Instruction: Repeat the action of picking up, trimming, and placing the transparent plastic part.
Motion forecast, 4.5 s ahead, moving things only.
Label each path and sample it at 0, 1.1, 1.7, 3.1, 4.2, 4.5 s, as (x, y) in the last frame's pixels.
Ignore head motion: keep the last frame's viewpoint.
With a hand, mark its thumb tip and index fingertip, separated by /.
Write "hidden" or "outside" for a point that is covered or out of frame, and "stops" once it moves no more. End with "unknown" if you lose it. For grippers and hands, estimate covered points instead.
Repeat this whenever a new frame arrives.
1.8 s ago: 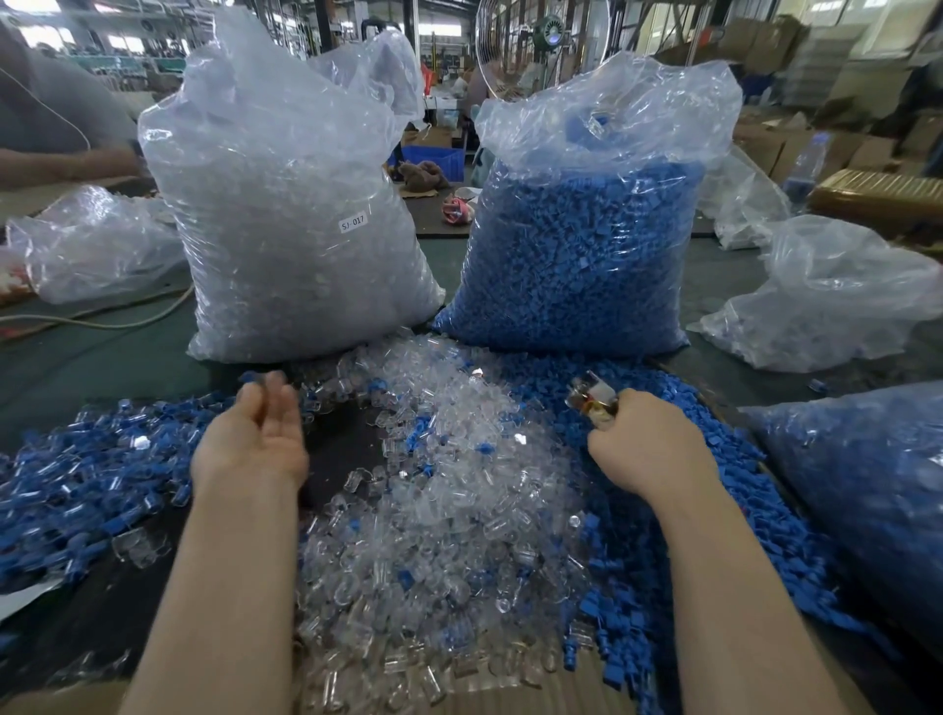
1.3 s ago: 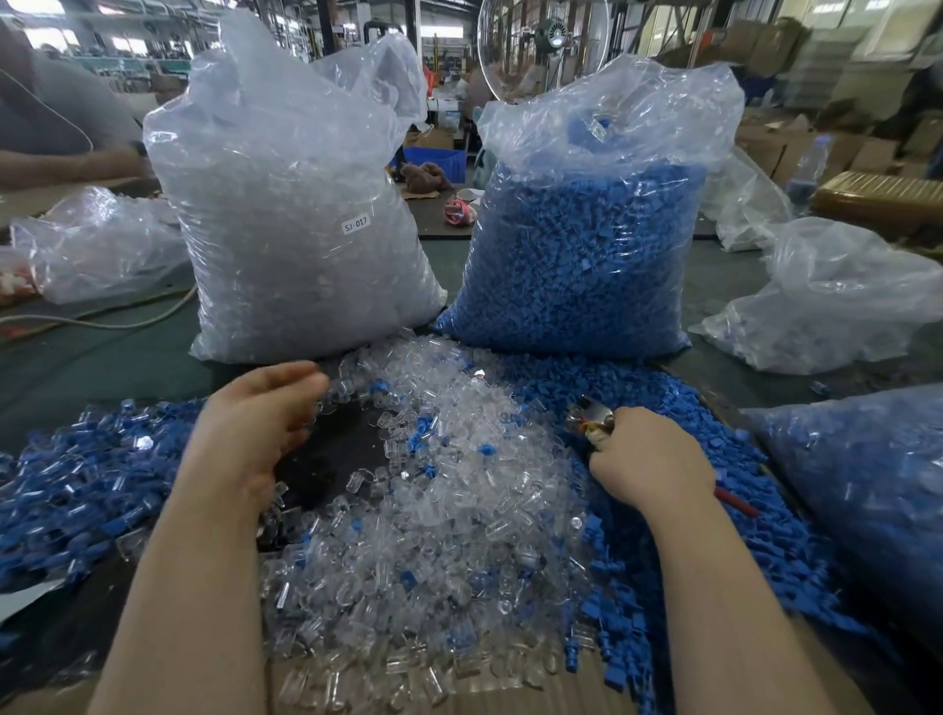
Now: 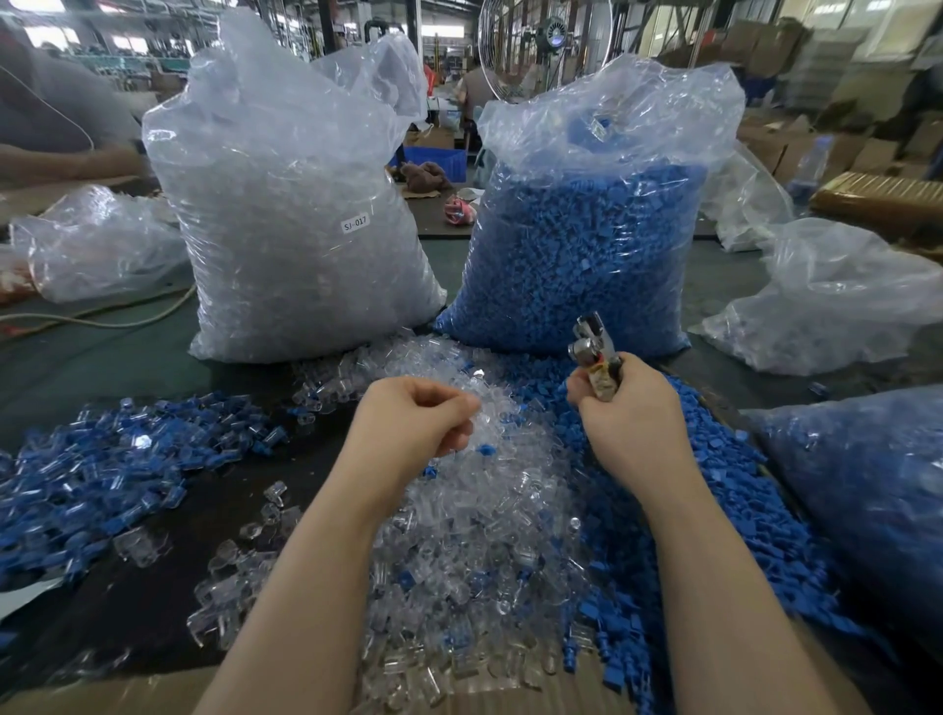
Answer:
metal pliers with taped handle: (598, 363) (560, 346) (551, 343) (529, 376) (584, 403) (591, 420)
small transparent plastic part: (474, 398) (499, 359) (495, 352) (492, 351) hidden hidden
left hand: (474, 402)/(472, 412) (507, 368)/(499, 359) (507, 368)/(507, 354) (490, 357)/(489, 351) unknown
right hand: (569, 375)/(579, 381) (522, 355)/(530, 356) (515, 353)/(519, 359) (511, 399)/(519, 402) (591, 436)/(605, 435) (597, 453)/(611, 452)

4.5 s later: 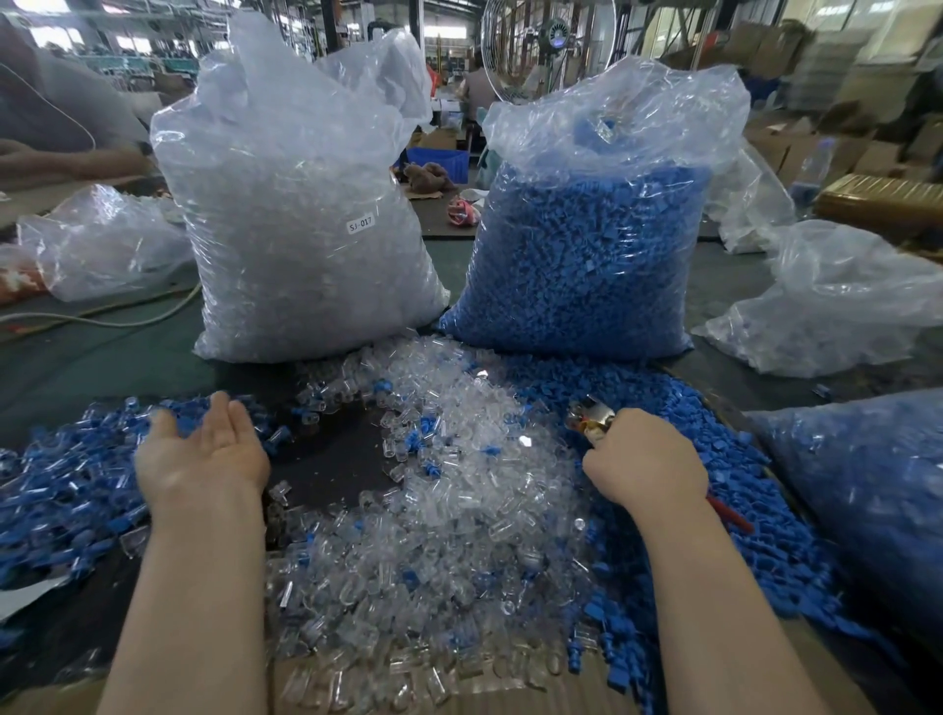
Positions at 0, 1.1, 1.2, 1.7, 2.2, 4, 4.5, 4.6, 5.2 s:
metal pliers with taped handle: (594, 420) (586, 418) (586, 418) (570, 347) (563, 343) (536, 380) (593, 408) (599, 411) (601, 419)
small transparent plastic part: hidden (456, 405) (468, 401) (489, 364) (506, 354) (501, 356) hidden hidden hidden
small blue plastic part: hidden hidden hidden (524, 367) (519, 362) (505, 353) hidden hidden hidden
left hand: (175, 405)/(206, 411) (457, 409)/(450, 409) (468, 406)/(461, 406) (488, 371)/(480, 364) (513, 363)/(511, 349) (496, 362)/(497, 355) unknown
right hand: (600, 453)/(614, 452) (603, 450)/(608, 447) (599, 449)/(606, 448) (536, 370)/(542, 374) (533, 363)/(546, 377) (527, 404)/(528, 410) (594, 434)/(612, 437) (600, 439)/(617, 436) (607, 453)/(619, 444)

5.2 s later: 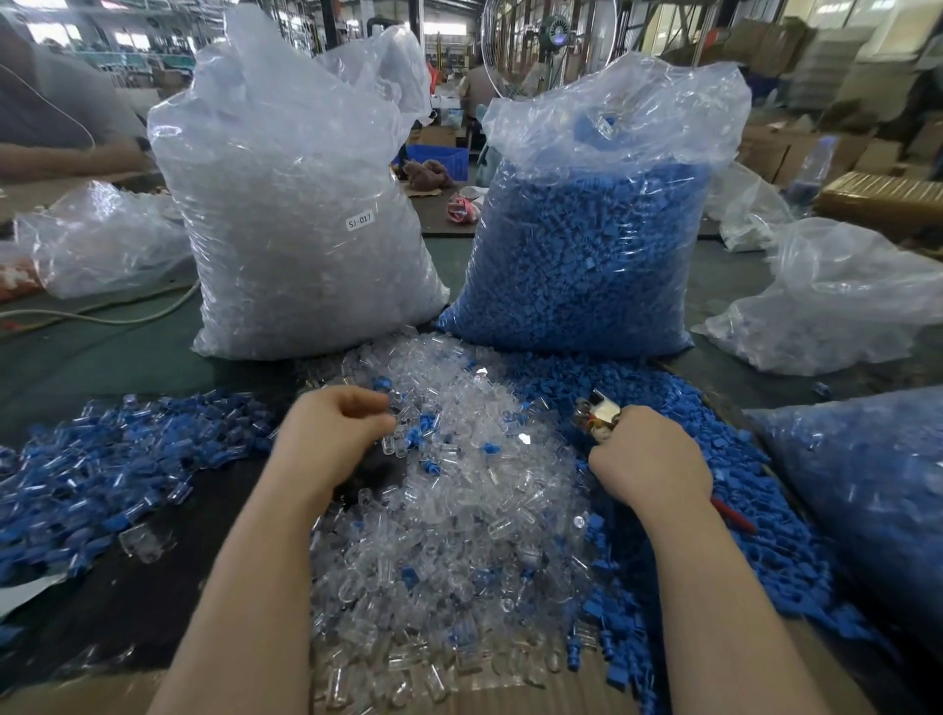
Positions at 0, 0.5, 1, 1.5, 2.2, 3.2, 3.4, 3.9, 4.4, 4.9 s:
metal pliers with taped handle: (600, 417) (591, 416) (591, 420) (596, 422) (599, 381) (570, 343) (564, 343) (559, 341) (554, 352) (545, 373)
small transparent plastic part: hidden hidden hidden hidden (441, 432) (502, 358) (502, 352) (507, 348) stops
left hand: (398, 418)/(397, 399) (401, 448)/(385, 437) (404, 435)/(386, 438) (404, 445)/(393, 445) (426, 441)/(439, 436) (495, 361)/(493, 356) (501, 357)/(498, 353) (512, 362)/(511, 355) stops
right hand: (605, 451)/(617, 443) (595, 445)/(608, 445) (606, 455)/(613, 454) (606, 455)/(617, 453) (580, 398)/(601, 404) (527, 354)/(538, 363) (526, 355)/(538, 362) (525, 359)/(529, 360) (530, 372)/(531, 374) (532, 396)/(532, 399)

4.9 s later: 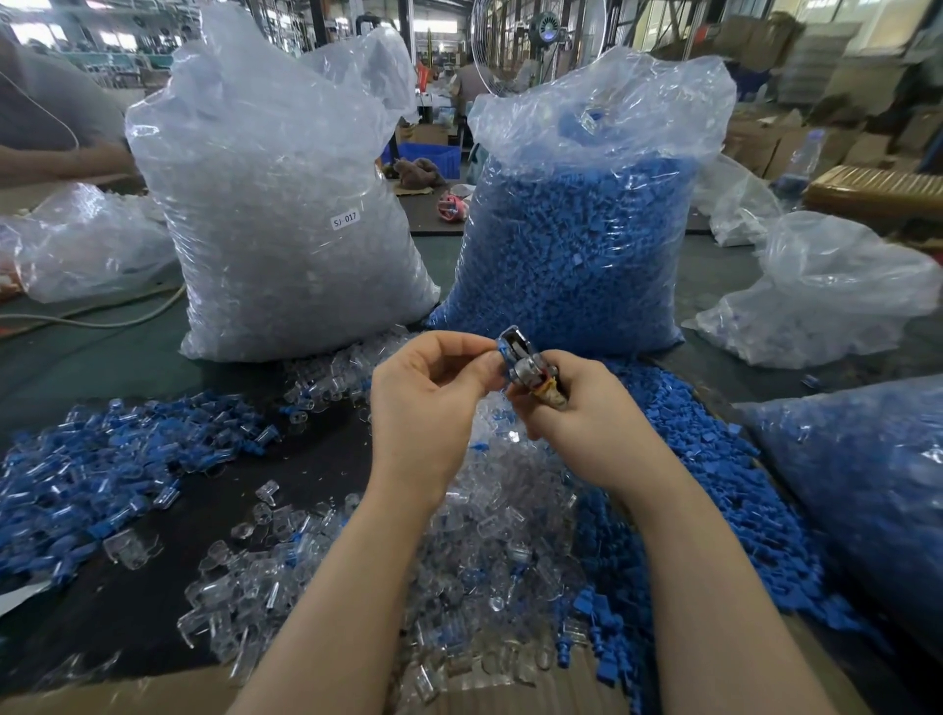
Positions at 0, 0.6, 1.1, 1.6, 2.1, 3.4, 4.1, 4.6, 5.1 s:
metal pliers with taped handle: (532, 372) (529, 377) (534, 383) (522, 389) (506, 386) (581, 407) (560, 351) (525, 341) (525, 333)
small transparent plastic part: hidden hidden hidden hidden hidden (445, 397) (477, 388) (496, 385) (493, 374)
left hand: (497, 359)/(498, 350) (485, 359)/(482, 348) (203, 438)/(211, 405) (536, 363)/(518, 397) (468, 354)/(463, 380) (449, 398)/(452, 393) (473, 390)/(471, 386) (495, 395)/(505, 370) (489, 379)/(506, 370)
right hand: (519, 395)/(520, 397) (528, 401)/(527, 402) (524, 401)/(546, 412) (513, 406)/(523, 400) (528, 415)/(530, 384) (596, 442)/(612, 439) (560, 389)/(567, 407) (504, 382)/(505, 403) (497, 376)/(499, 389)

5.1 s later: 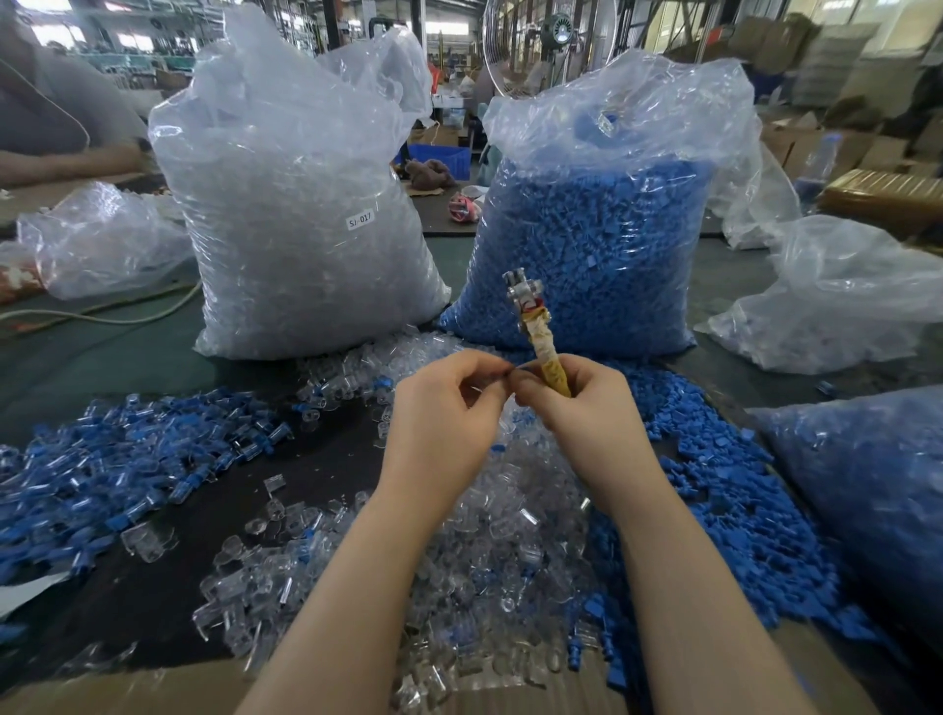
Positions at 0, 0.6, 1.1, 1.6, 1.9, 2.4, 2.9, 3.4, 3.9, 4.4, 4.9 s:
metal pliers with taped handle: (539, 333) (571, 317) (555, 317) (541, 329) (520, 367) (511, 374) (538, 386) (602, 395) (576, 412) (590, 367) (594, 320)
small transparent plastic part: (507, 373) (493, 364) (503, 359) (486, 351) (464, 336) (464, 337) (335, 356) hidden hidden hidden hidden
small blue plastic part: hidden (515, 364) (515, 357) (492, 350) (469, 331) (469, 334) (332, 351) hidden hidden hidden hidden
small transparent plastic part: hidden hidden hidden hidden hidden hidden hidden hidden hidden (436, 370) (504, 371)
left hand: (502, 378)/(520, 369) (483, 362)/(483, 360) (508, 363)/(508, 361) (488, 353)/(486, 351) (459, 341)/(462, 338) (459, 342)/(462, 341) (337, 361)/(339, 358) (307, 391)/(309, 365) (389, 448)/(385, 431) (424, 374)/(435, 367) (510, 377)/(503, 374)
right hand: (511, 375)/(512, 388) (525, 360)/(532, 367) (519, 357)/(531, 373) (519, 383)/(516, 377) (516, 428)/(520, 414) (531, 438)/(521, 420) (539, 416)/(550, 403) (621, 439)/(640, 430) (604, 451)/(613, 451) (579, 399)/(593, 411) (547, 360)/(547, 362)

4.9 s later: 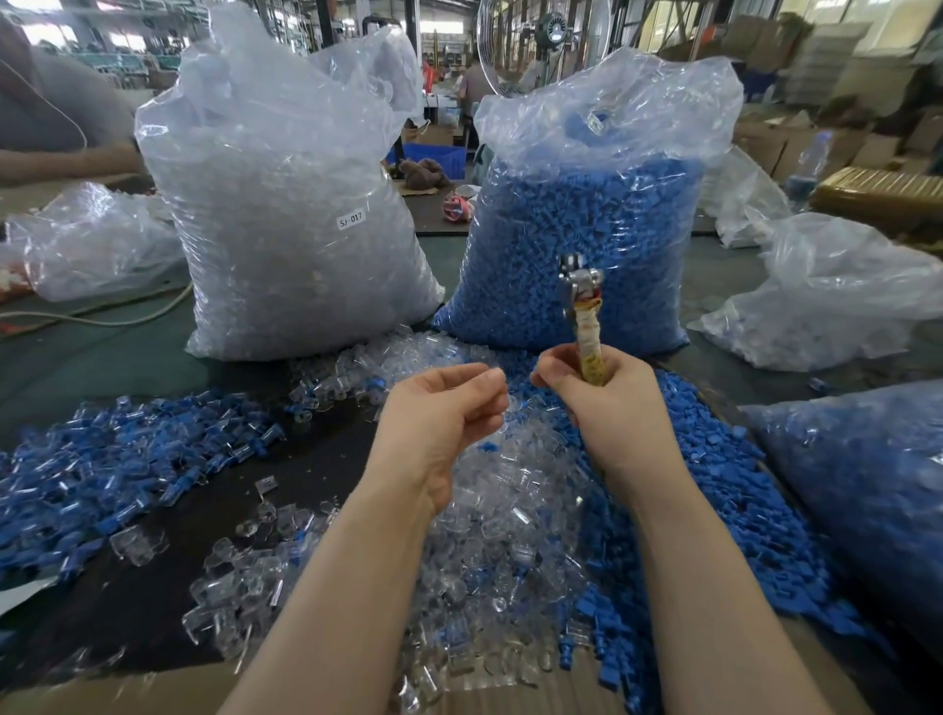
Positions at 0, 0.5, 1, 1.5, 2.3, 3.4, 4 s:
metal pliers with taped handle: (586, 318) (560, 322) (578, 319) (550, 322) (549, 316) (521, 370) (509, 375)
small transparent plastic part: (497, 370) (499, 364) (494, 360) (495, 362) (496, 360) (467, 344) (458, 339)
small blue plastic part: hidden (515, 367) (511, 365) (507, 363) (509, 361) (472, 339) (462, 334)
left hand: (503, 377)/(496, 373) (496, 364)/(497, 364) (497, 369)/(493, 363) (490, 364)/(489, 359) (499, 367)/(501, 357) (464, 346)/(464, 341) (454, 340)/(455, 337)
right hand: (540, 359)/(539, 361) (517, 369)/(515, 365) (532, 358)/(531, 363) (506, 367)/(509, 368) (517, 362)/(525, 358) (511, 423)/(510, 417) (510, 436)/(506, 420)

